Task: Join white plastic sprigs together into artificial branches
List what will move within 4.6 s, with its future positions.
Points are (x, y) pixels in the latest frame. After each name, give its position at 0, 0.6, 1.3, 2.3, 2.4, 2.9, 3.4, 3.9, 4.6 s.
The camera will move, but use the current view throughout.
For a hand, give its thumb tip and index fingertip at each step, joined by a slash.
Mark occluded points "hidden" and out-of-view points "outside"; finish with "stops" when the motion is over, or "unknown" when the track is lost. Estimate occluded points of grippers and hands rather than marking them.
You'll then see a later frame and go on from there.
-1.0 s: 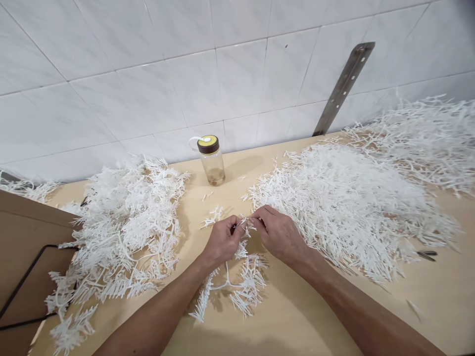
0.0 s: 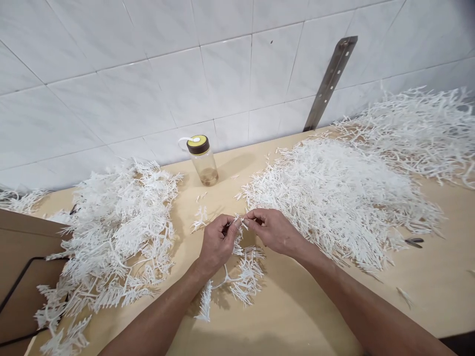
right hand: (247, 219)/(244, 226) (258, 209)/(255, 216) (245, 221)/(244, 229) (268, 201)/(266, 198) (252, 212)/(252, 211) (244, 220)/(242, 226) (244, 218)/(244, 224) (237, 224)/(240, 228) (242, 225)/(243, 228)

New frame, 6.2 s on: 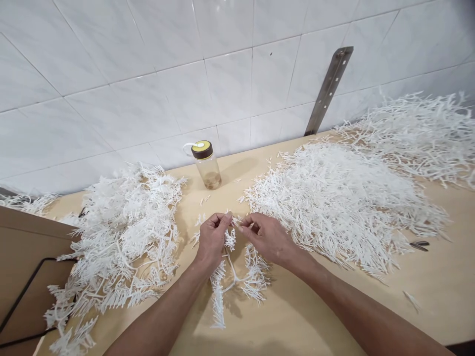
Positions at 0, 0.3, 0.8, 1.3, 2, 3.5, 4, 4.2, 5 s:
right hand: (243, 226)/(243, 229) (241, 223)/(242, 228) (242, 225)/(240, 226) (247, 225)/(244, 226) (242, 224)/(242, 226) (244, 222)/(242, 223) (258, 212)/(258, 216) (283, 194)/(284, 194) (237, 234)/(241, 242)

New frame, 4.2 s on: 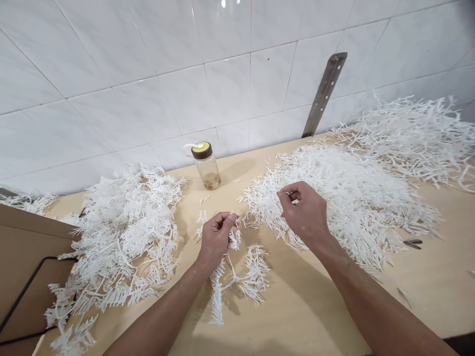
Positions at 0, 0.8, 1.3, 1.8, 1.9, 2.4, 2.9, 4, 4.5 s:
white plastic branch with sprigs: (233, 267) (231, 267) (231, 267) (230, 268) (231, 270) (234, 272) (234, 263) (238, 266) (242, 270)
left hand: (237, 215)/(236, 225) (232, 213)/(233, 225) (237, 215)/(235, 214) (240, 219)/(229, 218) (239, 218)/(227, 220) (246, 224)/(242, 229) (245, 225)/(243, 224) (245, 225)/(244, 232) (251, 231)/(245, 240)
right hand: (281, 194)/(282, 194) (235, 233)/(240, 241) (239, 229)/(249, 233) (248, 223)/(254, 225) (247, 222)/(254, 224) (244, 217)/(253, 220) (244, 220)/(250, 223) (247, 225)/(250, 231) (264, 210)/(258, 216)

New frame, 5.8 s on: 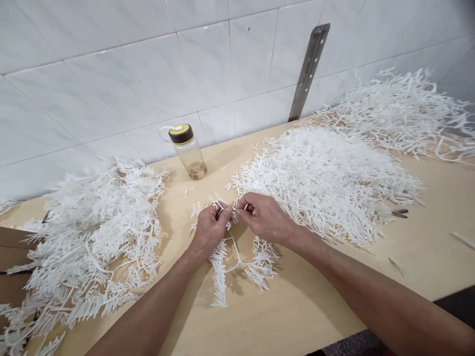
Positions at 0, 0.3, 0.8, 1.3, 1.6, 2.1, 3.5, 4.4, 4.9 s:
right hand: (241, 211)/(239, 213) (244, 205)/(242, 211) (255, 191)/(253, 188) (233, 214)/(235, 218) (238, 215)/(238, 221) (243, 212)/(243, 219) (237, 219)/(237, 224) (254, 200)/(250, 196) (236, 220)/(237, 224)

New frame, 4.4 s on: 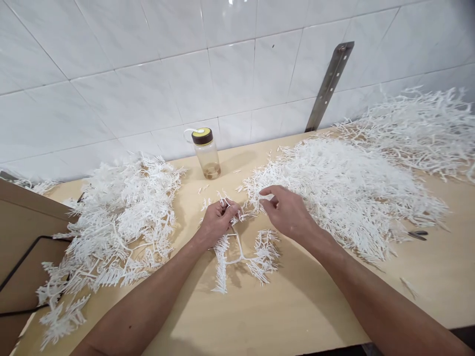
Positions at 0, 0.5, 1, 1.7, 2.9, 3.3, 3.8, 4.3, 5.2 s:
left hand: (241, 205)/(238, 213) (243, 205)/(238, 214) (237, 201)/(234, 211) (238, 201)/(235, 211) (228, 193)/(236, 196) (231, 194)/(238, 199) (238, 199)/(232, 220) (242, 204)/(233, 214) (244, 203)/(236, 214)
right hand: (264, 201)/(260, 198) (245, 218)/(246, 222) (242, 225)/(242, 233) (242, 217)/(244, 222) (260, 195)/(259, 199) (243, 212)/(241, 213) (246, 207)/(247, 209) (243, 206)/(242, 206) (245, 205)/(247, 209)

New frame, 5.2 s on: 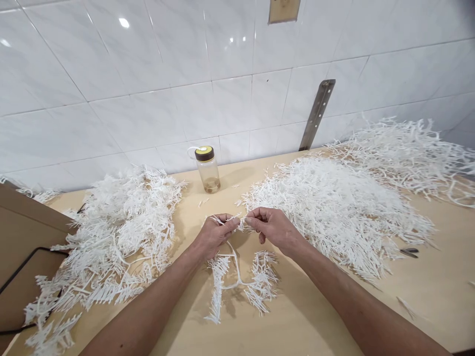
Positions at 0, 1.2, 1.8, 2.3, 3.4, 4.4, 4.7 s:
white plastic branch with sprigs: (237, 267) (238, 266) (236, 263) (236, 261) (232, 256) (238, 263) (239, 263)
right hand: (245, 219)/(247, 223) (242, 220)/(243, 226) (244, 220)/(245, 224) (247, 220)/(246, 225) (242, 227)/(242, 234) (240, 223)/(241, 228) (242, 226)/(247, 235)

